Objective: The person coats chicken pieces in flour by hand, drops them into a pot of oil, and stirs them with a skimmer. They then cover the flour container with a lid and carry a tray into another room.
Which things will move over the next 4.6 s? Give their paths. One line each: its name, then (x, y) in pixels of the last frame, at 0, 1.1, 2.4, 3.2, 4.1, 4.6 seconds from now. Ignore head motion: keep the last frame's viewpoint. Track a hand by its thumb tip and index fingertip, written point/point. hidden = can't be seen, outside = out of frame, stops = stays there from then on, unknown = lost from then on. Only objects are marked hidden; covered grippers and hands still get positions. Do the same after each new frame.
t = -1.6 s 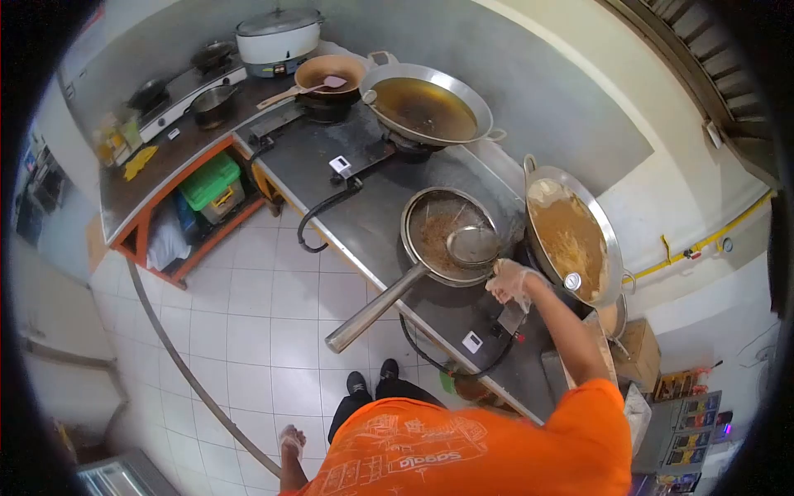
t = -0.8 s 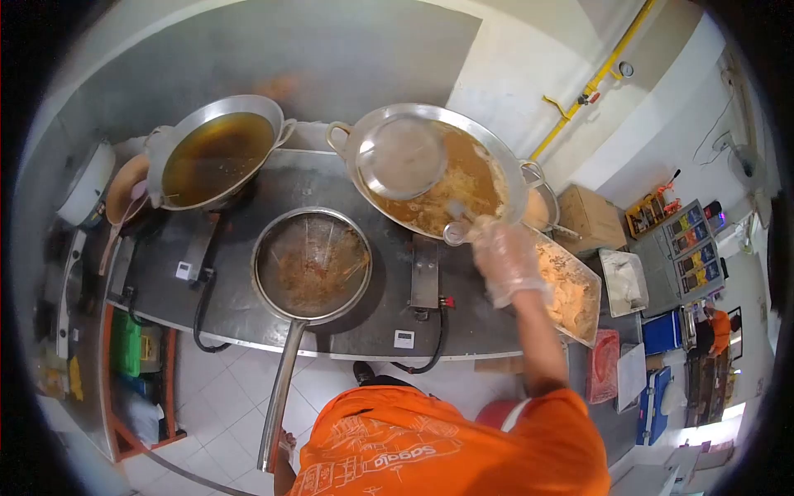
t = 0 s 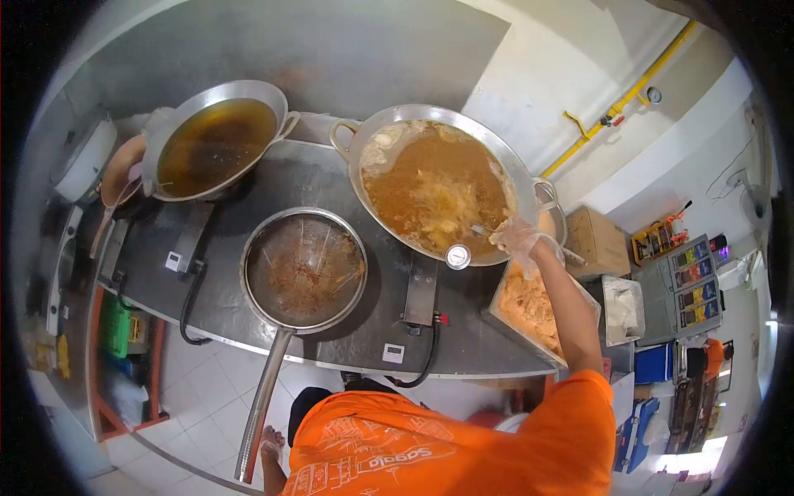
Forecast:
small wire mesh skimmer: (454, 217) (419, 187) (209, 148) (193, 106) (262, 272) (326, 186)
large scoop of fried chicken pieces: (442, 207) (420, 171) (244, 137) (229, 143) stops
left hand: (271, 435)/(274, 439) (222, 438)/(223, 441) (144, 346)/(148, 351) (192, 285)/(193, 290) (185, 275)/(185, 279) (186, 276)/(188, 280)
right hand: (500, 244)/(502, 245) (454, 224)/(458, 225) (233, 163)/(242, 159) (206, 138)/(216, 136) (279, 337)/(280, 348) (339, 297)/(348, 305)

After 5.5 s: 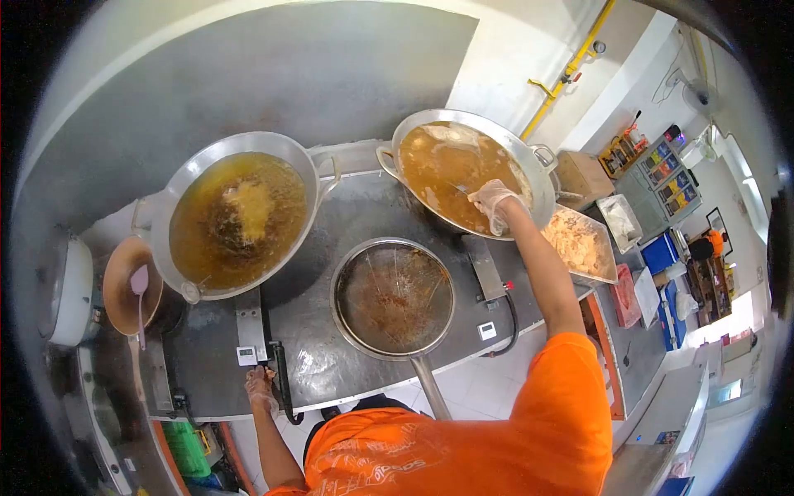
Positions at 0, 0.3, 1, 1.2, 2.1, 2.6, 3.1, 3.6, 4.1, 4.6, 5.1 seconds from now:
small wire mesh skimmer: (454, 185) (439, 149) (478, 125) (468, 163) (216, 227) (356, 111) (509, 186) (473, 147) (450, 154) (261, 204) (231, 199)
few fried chicken pieces: hidden (422, 140) (467, 114) (456, 159) (212, 244) hidden hidden hidden hidden hidden hidden
small fried chicken piece: hidden hidden hidden hidden hidden hidden hidden (473, 145) (449, 151) (259, 198) hidden
left hand: (263, 369)/(264, 369) (263, 368)/(263, 370) (261, 368)/(263, 369) (262, 369)/(267, 368) (267, 366)/(267, 368) (259, 365)/(262, 368) (260, 366)/(262, 370) (260, 367)/(263, 369) (262, 366)/(261, 369) (259, 366)/(263, 367) (273, 361)/(275, 357)
right hand: (471, 200)/(480, 205) (462, 188)/(471, 190) (511, 171)/(518, 178) (507, 188)/(510, 195) (285, 240)/(291, 238) (421, 169)/(423, 172) (533, 202)/(537, 203) (505, 188)/(508, 187) (486, 197)/(491, 201) (327, 231)/(335, 228) (297, 229)/(301, 230)

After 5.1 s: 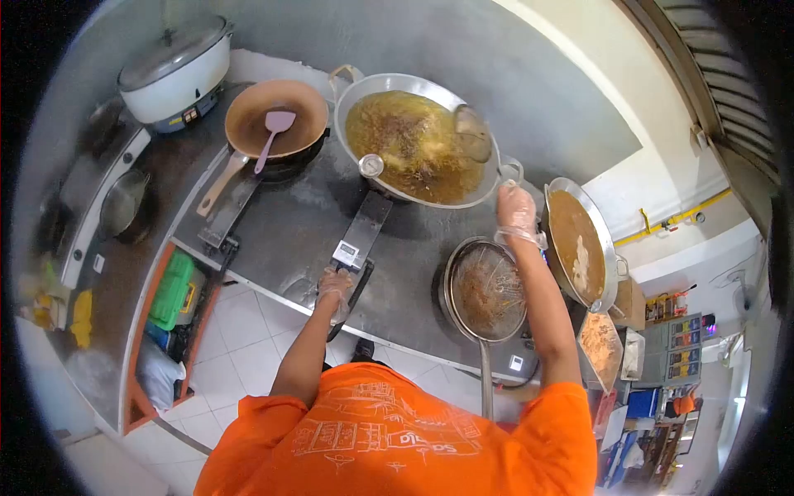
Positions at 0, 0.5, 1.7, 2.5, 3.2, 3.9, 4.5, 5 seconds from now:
small wire mesh skimmer: (474, 138) (525, 218) (485, 288) (500, 300) (510, 309) (527, 327) (621, 277) (609, 253)
left hand: (347, 275)/(347, 273) (341, 272)/(336, 274) (345, 270)/(336, 271) (344, 271)/(338, 274) (345, 271)/(347, 276) (327, 272)/(334, 279) (316, 366)/(320, 373) (365, 470)/(368, 471)
right hand: (508, 195)/(507, 198) (557, 293)/(559, 291) (502, 344)/(504, 353) (511, 363)/(511, 370) (516, 367)/(515, 369) (521, 373)/(517, 374) (618, 321)/(617, 321) (619, 279)/(617, 277)

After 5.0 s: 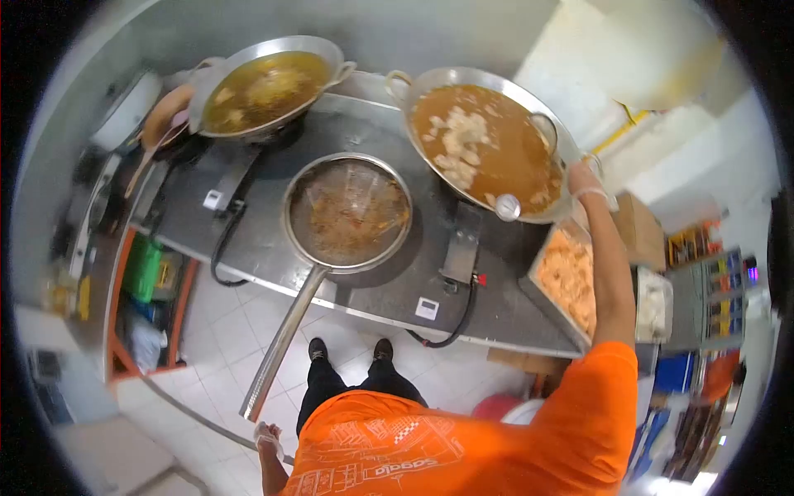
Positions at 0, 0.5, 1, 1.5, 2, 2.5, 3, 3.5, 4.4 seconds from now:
small wire mesh skimmer: (545, 139) (507, 169) (457, 137) (547, 135) (548, 171) (477, 150) (453, 137) (351, 200) (356, 212)
left hand: (260, 420)/(264, 423) (284, 424)/(289, 425) (274, 399)/(280, 403) (276, 400)/(280, 404) (274, 398)/(281, 401) (281, 415)/(284, 415) (276, 410)/(281, 412) (270, 392)/(274, 397) (354, 396)/(356, 401)
right hand: (574, 174)/(574, 174) (537, 187)/(542, 185) (526, 184)/(529, 186) (589, 184)/(594, 186) (578, 195)/(578, 191) (532, 189)/(536, 193) (526, 187)/(530, 192) (371, 266)/(379, 270) (595, 297)/(594, 290)

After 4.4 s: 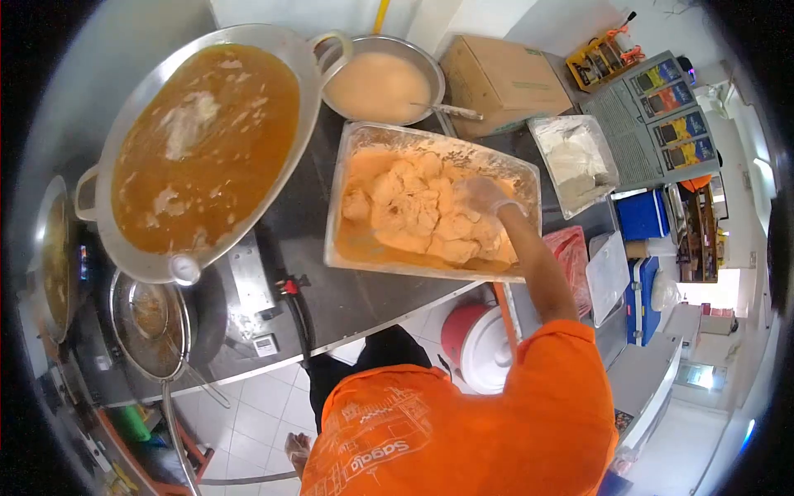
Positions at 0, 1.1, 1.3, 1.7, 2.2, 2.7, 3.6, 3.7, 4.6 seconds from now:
handful of flour-coated chicken: hidden hidden (476, 194) (481, 190) (462, 178) (274, 85) hidden hidden hidden
handful of flour-coated chicken: (356, 205) (356, 205) (356, 205) (356, 205) (356, 205) (356, 205) (356, 205) (356, 205) (339, 218)
left hand: (286, 433)/(292, 434) (318, 418)/(321, 420) (304, 414)/(309, 414) (294, 399)/(299, 397) (330, 246)/(331, 253) (315, 272)/(323, 280) (258, 313)/(273, 315) (260, 315)/(278, 312) (265, 308)/(272, 311)
right hand: (470, 205)/(465, 194) (458, 194)/(457, 182) (471, 191)/(475, 177) (472, 189)/(482, 174) (454, 181)/(460, 162) (280, 51)/(275, 45) (398, 203)/(400, 192) (425, 227)/(427, 220) (332, 239)/(335, 230)

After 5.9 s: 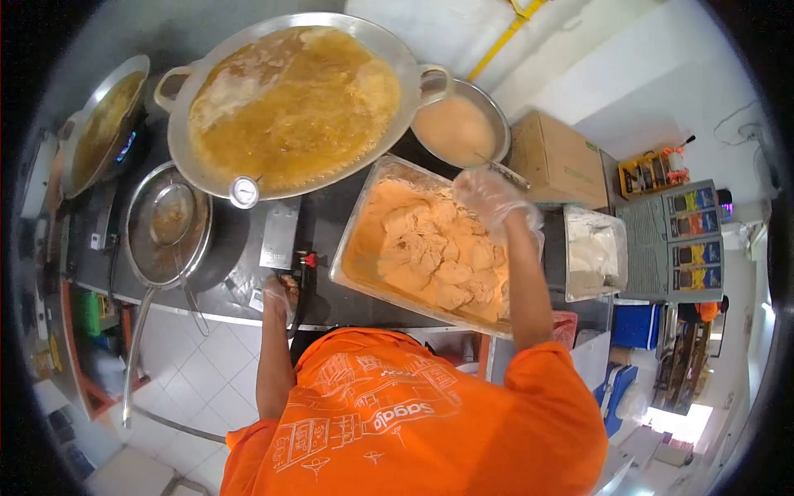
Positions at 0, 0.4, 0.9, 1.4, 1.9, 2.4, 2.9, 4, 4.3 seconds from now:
handful of flour-coated chicken: hidden hidden (465, 257) (455, 260) (445, 264) (462, 250) (346, 50) hidden hidden
left hand: (276, 271)/(283, 279) (275, 271)/(284, 278) (262, 283)/(280, 294) (264, 297)/(279, 305) (262, 298)/(277, 306) (264, 302)/(279, 310) (256, 300)/(273, 310) (276, 290)/(289, 301) (274, 294)/(290, 305)
right hand: (459, 193)/(464, 188) (437, 207)/(447, 212) (459, 257)/(467, 241) (446, 261)/(449, 250) (435, 267)/(439, 253) (470, 243)/(470, 228) (350, 41)/(348, 31) (480, 252)/(491, 240) (509, 258)/(514, 243)

